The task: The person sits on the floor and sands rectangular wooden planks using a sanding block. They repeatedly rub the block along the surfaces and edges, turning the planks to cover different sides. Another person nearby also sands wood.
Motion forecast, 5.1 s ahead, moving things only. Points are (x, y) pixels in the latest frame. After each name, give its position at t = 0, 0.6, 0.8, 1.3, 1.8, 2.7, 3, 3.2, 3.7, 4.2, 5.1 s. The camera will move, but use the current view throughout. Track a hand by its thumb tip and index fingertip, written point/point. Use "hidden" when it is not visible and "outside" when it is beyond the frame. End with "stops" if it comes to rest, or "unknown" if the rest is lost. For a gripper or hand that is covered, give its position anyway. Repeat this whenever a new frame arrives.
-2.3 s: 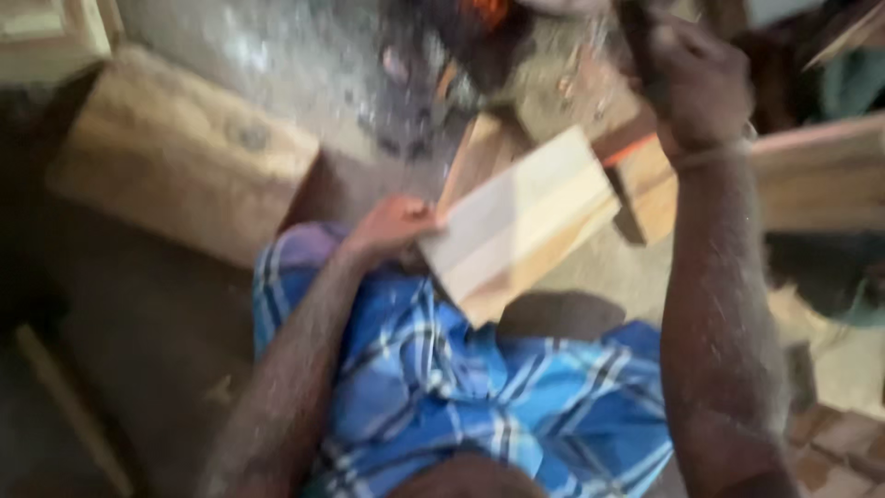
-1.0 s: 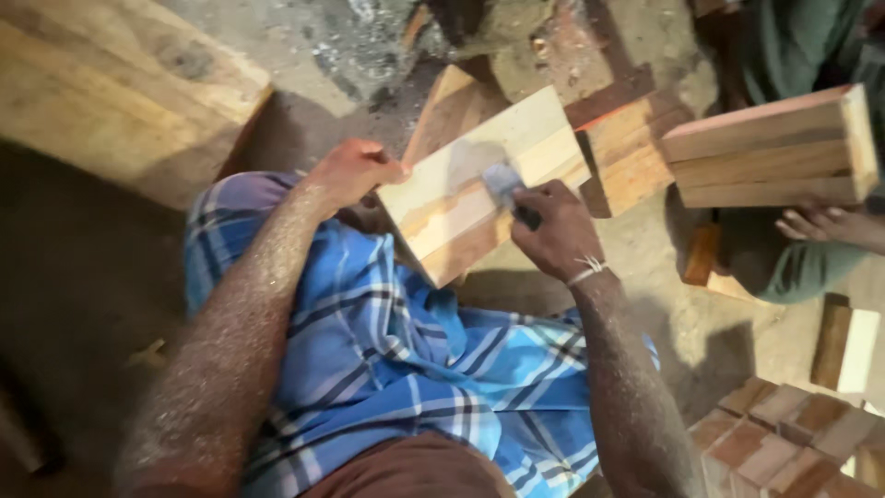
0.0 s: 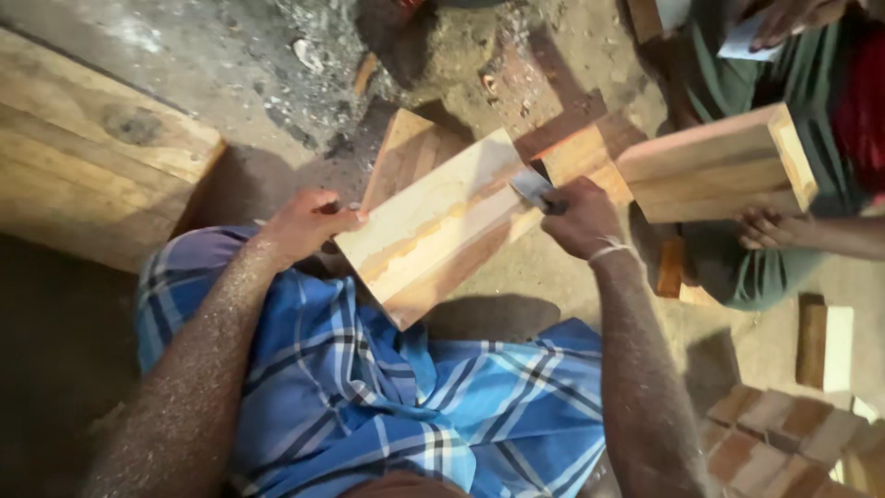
metal scraper with black handle: (536, 192) (417, 276) (509, 210) (417, 299) (465, 283) (540, 224) (552, 232) (517, 235) (384, 330) (553, 209) outside
left hand: (361, 220)/(343, 228) (370, 216)/(343, 224) (370, 208)/(342, 214) (365, 201)/(348, 206) (364, 207)/(344, 215) (357, 212)/(333, 220) (357, 211)/(333, 219) (356, 209)/(329, 218) (360, 211)/(333, 218) (344, 198)/(344, 201) (463, 304)/(443, 216)
right hand: (548, 215)/(549, 190) (448, 294)/(434, 274) (523, 238)/(516, 215) (419, 340)/(427, 307) (470, 309)/(474, 283) (542, 251)/(549, 229) (560, 251)/(562, 230) (531, 263)/(533, 239) (380, 361)/(395, 329) (571, 216)/(570, 225) outside

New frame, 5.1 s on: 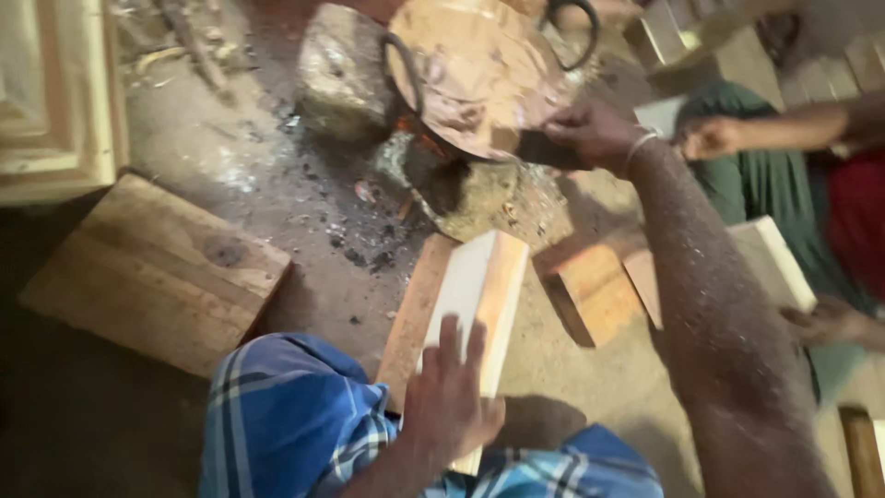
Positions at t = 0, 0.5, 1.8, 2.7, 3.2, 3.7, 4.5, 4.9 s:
rectangular striped wooden block: (470, 332) (464, 333) (460, 320) (454, 334) (461, 352) (468, 353) (460, 342) (459, 349)
metal scraper with black handle: (542, 147) (507, 273) (507, 343) (576, 422) (490, 257) (502, 337) (511, 467) (501, 486)
left hand: (490, 411)/(473, 327) (480, 353)/(449, 314) (449, 333)/(434, 302) (477, 333)/(487, 328) (420, 387)/(443, 346) (422, 384)/(451, 345) (425, 385)/(442, 340) (417, 381)/(437, 338)
right hand: (545, 133)/(535, 136) (502, 306)/(511, 270) (522, 393)/(517, 372) (565, 456)/(576, 416) (491, 296)/(491, 267) (530, 376)/(510, 355) outside/(523, 485) outside

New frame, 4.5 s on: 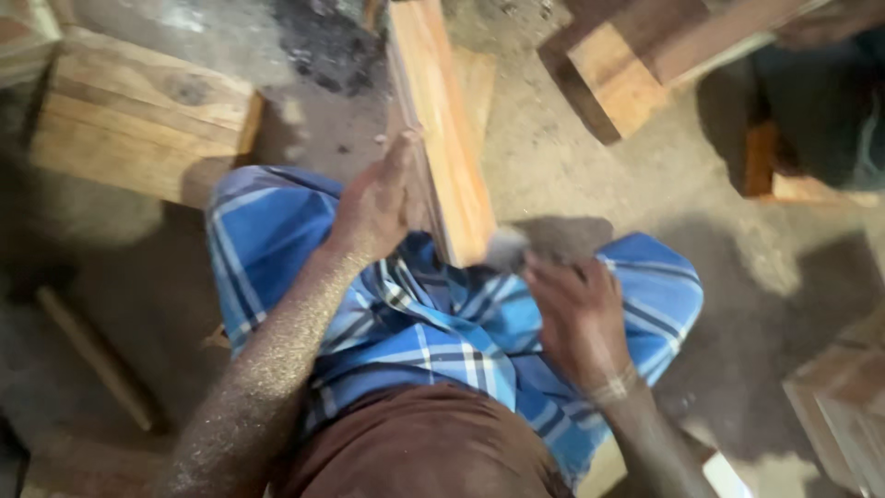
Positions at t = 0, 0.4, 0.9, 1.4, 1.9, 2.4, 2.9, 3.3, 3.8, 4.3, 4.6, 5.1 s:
rectangular striped wooden block: (437, 131) (441, 143) (441, 143) (447, 156) (482, 163) (460, 108) (458, 119) (431, 120) (459, 131) (481, 120) (483, 131) (483, 129)
metal scraper with black handle: (512, 252) (502, 270) (537, 266) outside outside (521, 83) (512, 47) (568, 222) (598, 197) (537, 43) outside (585, 154)
left hand: (413, 189)/(410, 126) (408, 189)/(408, 129) (399, 183)/(403, 121) (464, 80)/outside (509, 257)/(503, 239) (485, 258)/(440, 105) (482, 248)/(418, 112) (432, 202)/(397, 108) (468, 179)/(530, 127) (473, 234)/(505, 172) (475, 237)/(507, 170) (480, 238)/(469, 133)
right hand: (539, 284)/(524, 265) (540, 306)/(516, 280) (567, 314)/(547, 285) outside outside (524, 136)/(519, 82) (589, 120)/(538, 72) (600, 283)/(593, 243) (609, 236)/(604, 196) (569, 106)/(560, 60) (571, 73)/(527, 20) (618, 232)/(607, 188)

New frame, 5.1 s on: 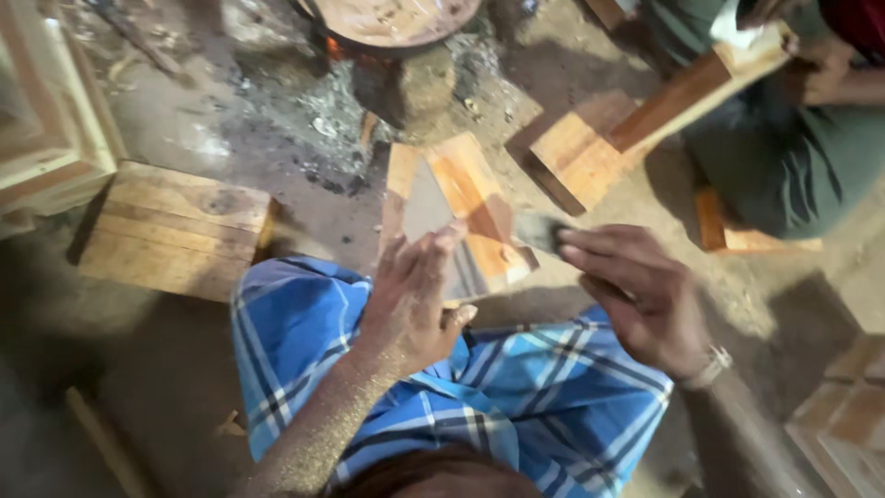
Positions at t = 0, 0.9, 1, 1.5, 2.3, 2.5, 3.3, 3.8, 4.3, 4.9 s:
rectangular striped wooden block: (463, 221) (464, 226) (462, 227) (460, 221) (433, 222) (436, 225) (437, 221) (433, 211) (432, 206) (469, 181)
metal scraper with black handle: (545, 234) (486, 143) (490, 181) (577, 295) (472, 189) (489, 182) (465, 202) (504, 291) (469, 260) (567, 315)
left hand: (470, 307)/(452, 227) (474, 310)/(449, 227) (482, 309)/(447, 232) (494, 298)/(442, 264) (431, 182)/(398, 152) (416, 177)/(401, 161) (416, 180)/(405, 163) (415, 170)/(400, 154) (413, 166)/(400, 154) (451, 227)/(477, 155)
right hand: (581, 293)/(565, 259) (528, 188)/(507, 162) (543, 213)/(510, 189) (623, 349)/(611, 317) (473, 173)/(468, 171) (487, 163)/(478, 164) (494, 237)/(476, 213) (517, 330)/(508, 313) (500, 309)/(482, 280) (573, 353)/(580, 321)

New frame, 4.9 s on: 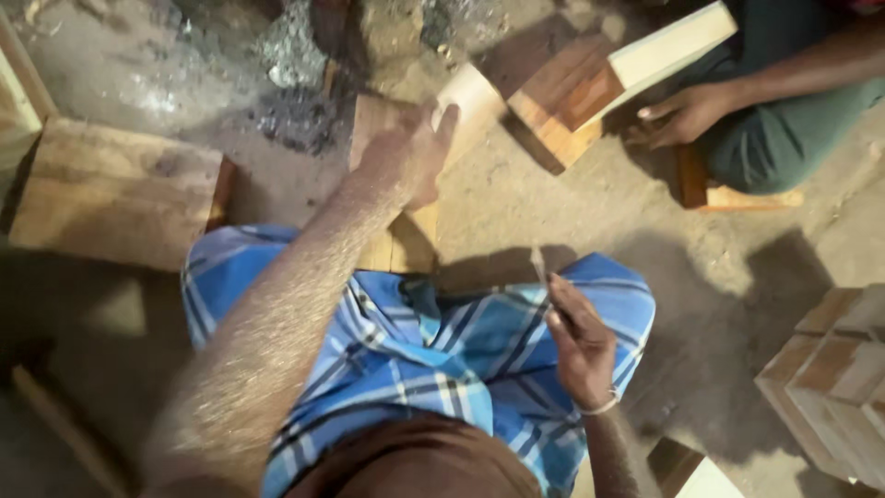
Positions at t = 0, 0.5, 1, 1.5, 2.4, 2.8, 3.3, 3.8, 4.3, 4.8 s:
rectangular striped wooden block: (440, 136) (400, 198) (406, 201) (400, 192) (391, 173) (391, 175) (393, 168) stops
metal scraper with black handle: (543, 277) (463, 172) (408, 73) (493, 314) (530, 204) (518, 217) (510, 256) (456, 216) (529, 238) (498, 251)
left hand: (421, 187)/(448, 106) (384, 231)/(398, 190) (378, 260)/(392, 213) (434, 202)/(368, 143) (398, 186)/(412, 163) (402, 187)/(414, 165) (393, 177)/(433, 163) (370, 197)/(402, 138) (420, 291)/(385, 235) (437, 286)/(418, 228)
right hand: (548, 316)/(556, 283) (460, 193)/(461, 162) (436, 110)/(424, 95) (506, 352)/(497, 329) (517, 234)/(526, 208) (526, 261)/(520, 232) (514, 287)/(514, 257) (491, 262)/(471, 238) (531, 269)/(534, 238) (534, 287)/(504, 265)

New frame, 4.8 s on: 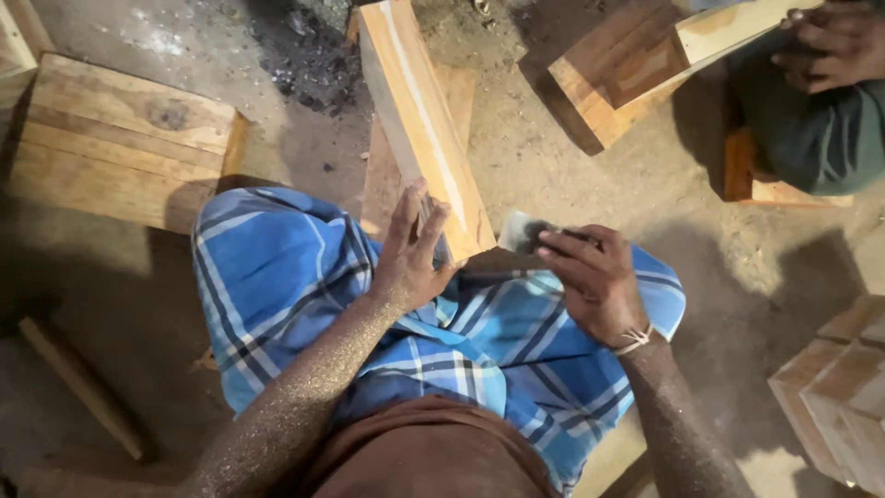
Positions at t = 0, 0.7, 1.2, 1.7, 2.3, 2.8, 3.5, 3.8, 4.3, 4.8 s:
rectangular striped wooden block: (423, 133) (420, 136) (407, 106) (380, 130) (452, 71) (454, 66) (358, 102) (437, 111) (446, 109) (439, 119)
metal scraper with black handle: (530, 235) (522, 259) (552, 5) outside (509, 14) outside (570, 227) (588, 207) (495, 57) (497, 30)
left hand: (458, 264)/(446, 204) (472, 256)/(422, 205) (451, 218)/(388, 158) (420, 127)/(320, 55) (419, 16)/outside (419, 3)/outside (340, 33)/outside (460, 135)/(519, 93) (438, 199)/(432, 116) (401, 190)/(426, 119)
right hand: (564, 277)/(536, 251) (552, 306)/(533, 279) (573, 65)/(572, 22) outside (518, 80)/(518, 23) (550, 47)/outside (575, 272)/(578, 242) (590, 256)/(597, 217) (525, 110)/(521, 61) (556, 98)/(523, 64)

